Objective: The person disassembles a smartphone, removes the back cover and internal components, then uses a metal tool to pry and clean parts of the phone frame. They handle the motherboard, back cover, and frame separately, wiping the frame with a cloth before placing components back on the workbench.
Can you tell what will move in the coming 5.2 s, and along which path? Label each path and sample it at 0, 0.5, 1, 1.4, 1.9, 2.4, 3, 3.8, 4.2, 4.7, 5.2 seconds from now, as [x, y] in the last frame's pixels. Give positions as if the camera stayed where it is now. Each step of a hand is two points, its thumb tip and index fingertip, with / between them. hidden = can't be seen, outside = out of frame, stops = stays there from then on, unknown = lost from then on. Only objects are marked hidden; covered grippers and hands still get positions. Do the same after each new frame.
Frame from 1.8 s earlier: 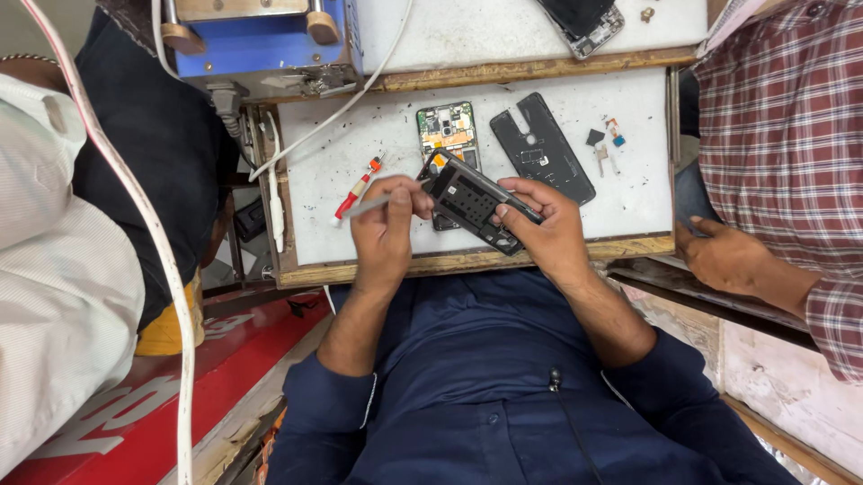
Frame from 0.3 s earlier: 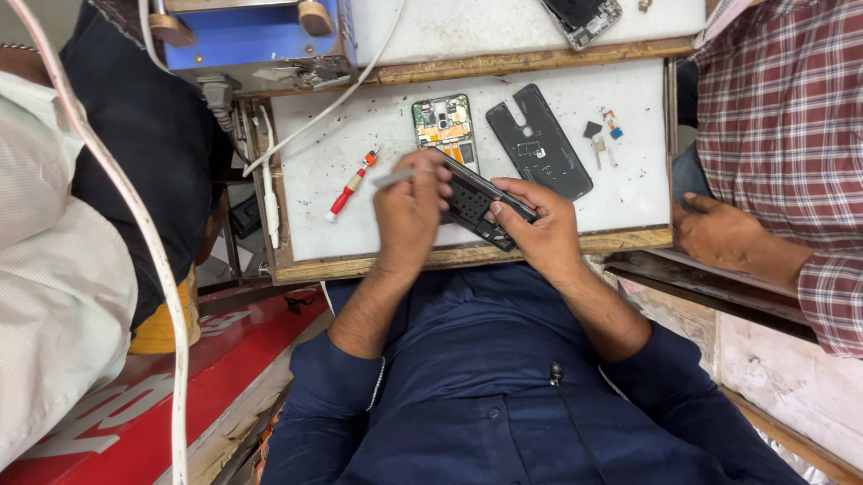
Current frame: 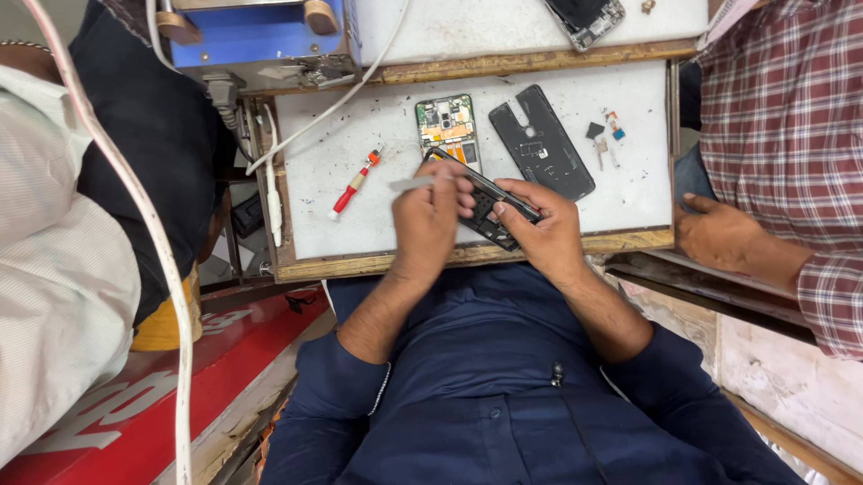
black phone frame with red edge: [480, 199] [476, 199] [472, 200] [479, 201] [463, 195] [449, 185] [450, 181] [452, 183] [469, 161] [455, 146] [447, 155]
flat metal tweezers: [423, 182] [457, 197] [463, 197] [424, 179] [375, 176] [426, 202] [472, 208] [386, 191] [343, 183] [384, 166] [359, 218]
left hand: [447, 171]/[466, 175] [475, 185]/[486, 189] [487, 189]/[495, 197] [452, 173]/[467, 178] [398, 162]/[412, 157] [449, 185]/[456, 178] [488, 193]/[488, 180] [413, 159]/[415, 152] [369, 181]/[386, 186] [413, 171]/[430, 166] [386, 193]/[393, 180]
right hand: [499, 208]/[497, 183] [499, 208]/[498, 184] [497, 208]/[496, 184] [495, 209]/[492, 184] [481, 202]/[479, 170] [477, 193]/[468, 171] [483, 192]/[473, 166] [482, 187]/[475, 164] [511, 181]/[508, 155] [464, 182]/[464, 143] [469, 177]/[456, 146]

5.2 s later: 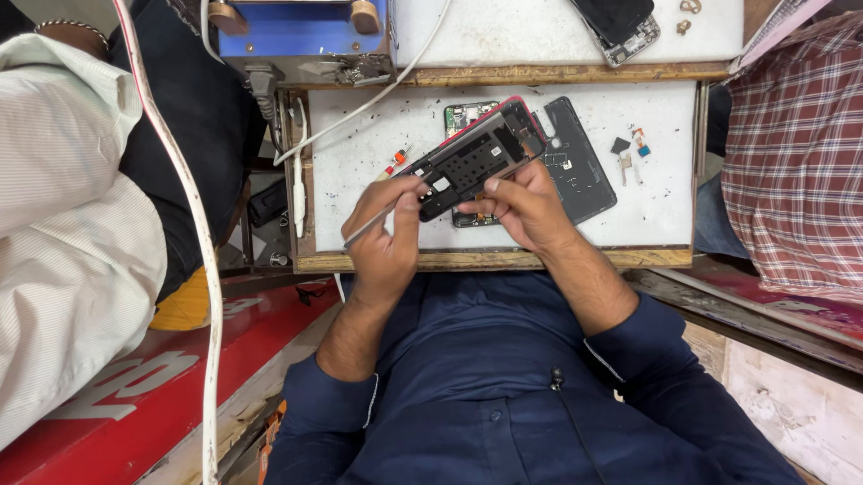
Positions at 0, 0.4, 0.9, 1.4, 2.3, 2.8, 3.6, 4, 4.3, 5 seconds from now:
black phone frame with red edge: [471, 160] [458, 169] [453, 178] [452, 177] [449, 162] [447, 153] [443, 158] [441, 162] stops
flat metal tweezers: [380, 216] [353, 204] [345, 185] [371, 182] [406, 181] [431, 200] [464, 217] [434, 200] [480, 224] [469, 214]
left hand: [409, 193]/[416, 181] [380, 189]/[389, 177] [376, 165]/[374, 159] [399, 158]/[399, 160] [449, 167]/[446, 168] [471, 171]/[468, 173] [491, 191]/[491, 189] [462, 171]/[467, 168] [510, 208]/[505, 203] [505, 203]/[502, 206]
right hand: [489, 183]/[478, 152] [493, 192]/[479, 149] [483, 193]/[461, 168] [477, 199]/[459, 172] [479, 198]/[467, 163] [472, 198]/[467, 158] [468, 210]/[465, 162] [468, 211]/[461, 168] [470, 217]/[466, 168] [474, 210]/[463, 167]

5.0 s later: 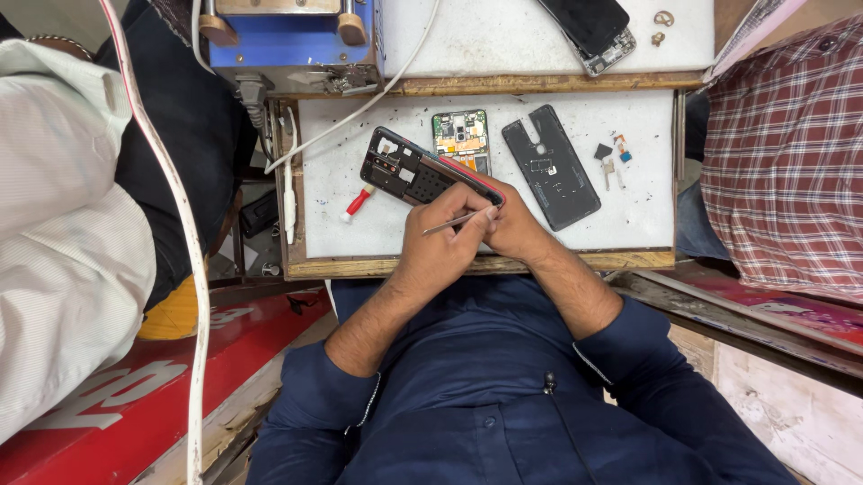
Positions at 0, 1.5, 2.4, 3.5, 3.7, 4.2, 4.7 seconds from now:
black phone frame with red edge: [429, 174] [436, 186] [431, 173] [445, 174] [441, 170] [450, 172] [455, 164]
flat metal tweezers: [456, 221] [354, 178] [462, 208] [361, 206] [365, 182] [342, 174] [385, 212]
left hand: [491, 210]/[488, 213] [380, 150]/[380, 156] [479, 193]/[472, 190] [390, 205]/[414, 218] [396, 179]/[424, 188] [367, 172]/[394, 170] [404, 227]/[417, 232]
right hand: [462, 217]/[450, 176] [461, 219]/[449, 176] [467, 217]/[455, 176] [486, 200]/[478, 162] [495, 192]/[478, 160] [484, 196]/[467, 150] [507, 162]/[493, 138]

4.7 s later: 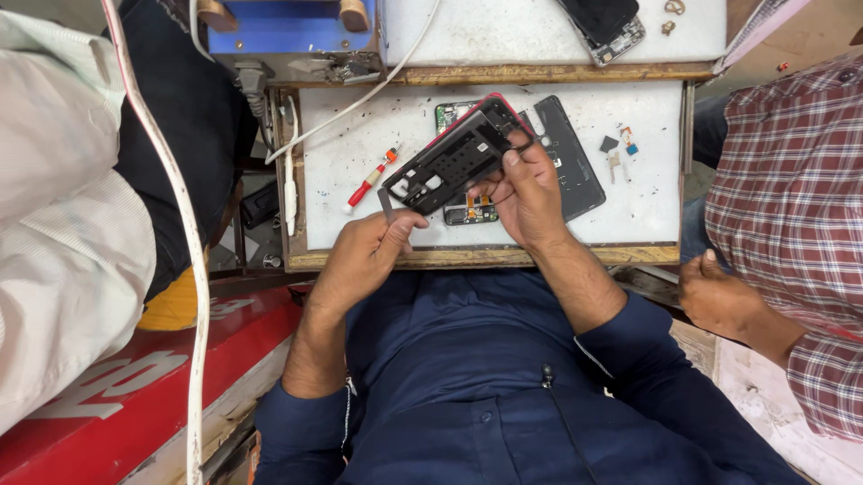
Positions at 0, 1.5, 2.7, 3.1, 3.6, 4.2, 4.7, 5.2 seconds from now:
black phone frame with red edge: [458, 156] [455, 165] [455, 165] [442, 171] [426, 178] [425, 170] [439, 155] [436, 152]
flat metal tweezers: [387, 205] [425, 178] [422, 171] [436, 187] [460, 198] [450, 189] [442, 193] [452, 194]
left hand: [406, 220]/[419, 225] [448, 151]/[448, 141] [448, 145]/[445, 139] [461, 157]/[461, 150] [482, 190]/[484, 181] [474, 180]/[474, 163] [463, 180]/[465, 165] [469, 173]/[468, 164]
right hand: [511, 154]/[497, 130] [478, 177]/[470, 137] [480, 177]/[470, 136] [475, 181]/[471, 135] [471, 188]/[467, 143] [467, 185]/[464, 149] [462, 190]/[455, 153] [461, 191]/[458, 149]

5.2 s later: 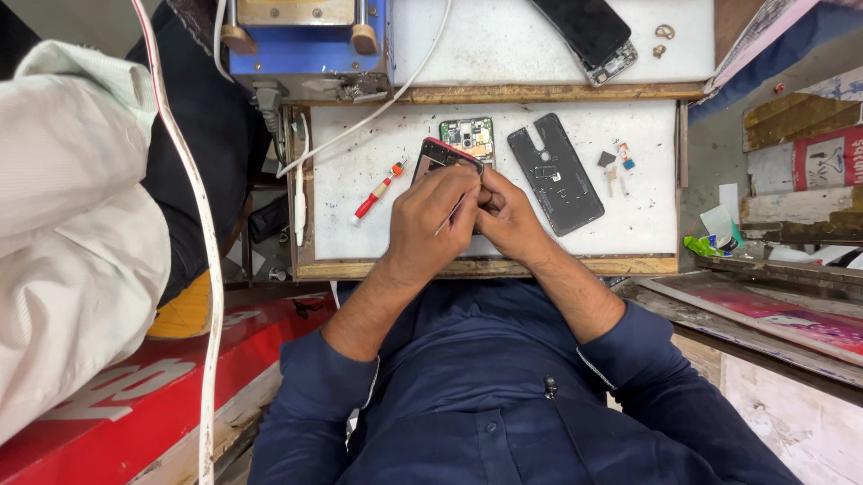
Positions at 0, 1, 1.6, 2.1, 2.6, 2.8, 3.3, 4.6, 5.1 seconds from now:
black phone frame with red edge: [441, 170] [448, 170] [534, 189] [487, 213] [472, 225] [479, 222] [474, 197] [487, 176] [496, 175]
flat metal tweezers: [456, 209] [458, 200] [334, 160] [348, 182] stops
white toothbrush: [299, 185] [299, 185] [299, 185] [299, 185] [299, 185] [299, 185] [299, 185] [452, 186] [407, 173]
left hand: [473, 189]/[471, 180] [476, 189]/[475, 180] [338, 195]/[326, 195] [428, 222]/[423, 195] [410, 229]/[421, 221] [421, 233]/[429, 216] [348, 201]/[338, 190] [445, 207]/[437, 210] [420, 199]/[419, 202]
right hand: [465, 207]/[462, 167] [465, 215]/[467, 161] [547, 184]/[539, 144] [490, 203]/[475, 175] [630, 106]/[604, 94] [673, 114]/[638, 103] [516, 199]/[507, 182] [517, 195]/[519, 171] [527, 197]/[532, 172]

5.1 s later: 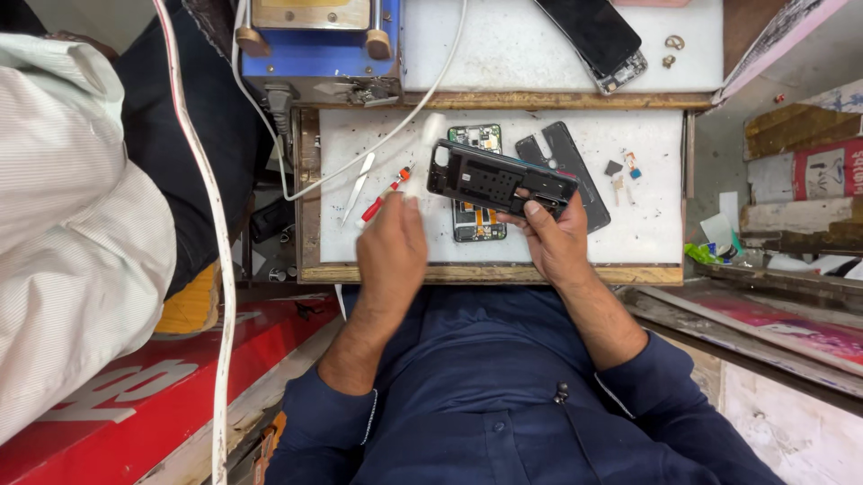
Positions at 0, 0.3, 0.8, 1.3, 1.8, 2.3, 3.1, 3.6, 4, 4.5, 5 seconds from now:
black phone frame with red edge: [502, 181] [508, 177] [533, 153] [518, 159] [488, 186] [490, 178] [508, 182] [520, 179] [541, 163] [470, 206] [550, 149]
white toothbrush: [417, 178] [403, 173] [409, 211] [410, 197] [466, 176] [504, 204] [467, 207] [394, 183] [408, 221] [422, 186] [451, 224]
left hand: [426, 203]/[424, 206] [412, 195]/[409, 200] [405, 231]/[402, 227] [425, 221]/[417, 210] [462, 198]/[455, 178] [489, 218]/[482, 215] [452, 218]/[444, 215] [404, 204]/[395, 191] [408, 235]/[403, 227] [434, 208]/[430, 200] [439, 238]/[439, 237]
right hand: [532, 202]/[537, 178] [540, 197]/[547, 171] [567, 179]/[568, 156] [553, 179]/[556, 155] [516, 206]/[537, 140] [534, 186]/[545, 174] [552, 200]/[564, 181] [566, 196]/[573, 170] [590, 185]/[593, 156] [505, 235]/[491, 196] [577, 151]/[544, 115]

